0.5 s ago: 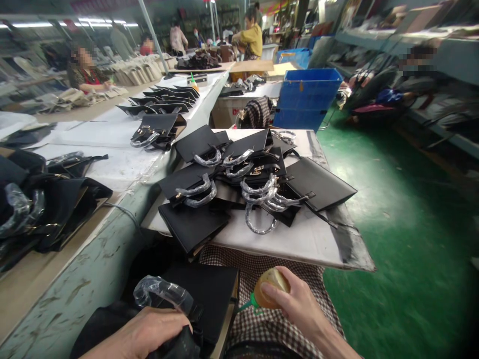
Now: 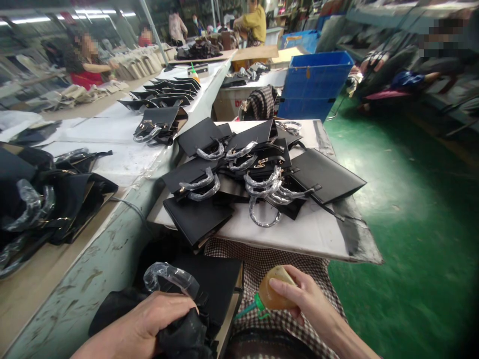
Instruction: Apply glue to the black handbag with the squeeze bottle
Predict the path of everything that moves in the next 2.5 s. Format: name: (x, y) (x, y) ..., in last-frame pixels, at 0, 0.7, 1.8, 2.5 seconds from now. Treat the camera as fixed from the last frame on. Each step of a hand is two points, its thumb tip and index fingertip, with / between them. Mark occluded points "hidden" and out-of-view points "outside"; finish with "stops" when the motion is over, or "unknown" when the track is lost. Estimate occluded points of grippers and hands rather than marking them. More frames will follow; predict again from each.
amber glue squeeze bottle with green nozzle: (275, 290) (273, 316) (278, 292) (277, 284)
left hand: (182, 327)/(180, 343) (184, 323)/(182, 336) (192, 320)/(180, 333) (188, 321)/(179, 335)
right hand: (271, 277)/(271, 281) (269, 300)/(266, 300) (275, 286)/(276, 275) (275, 280)/(278, 267)

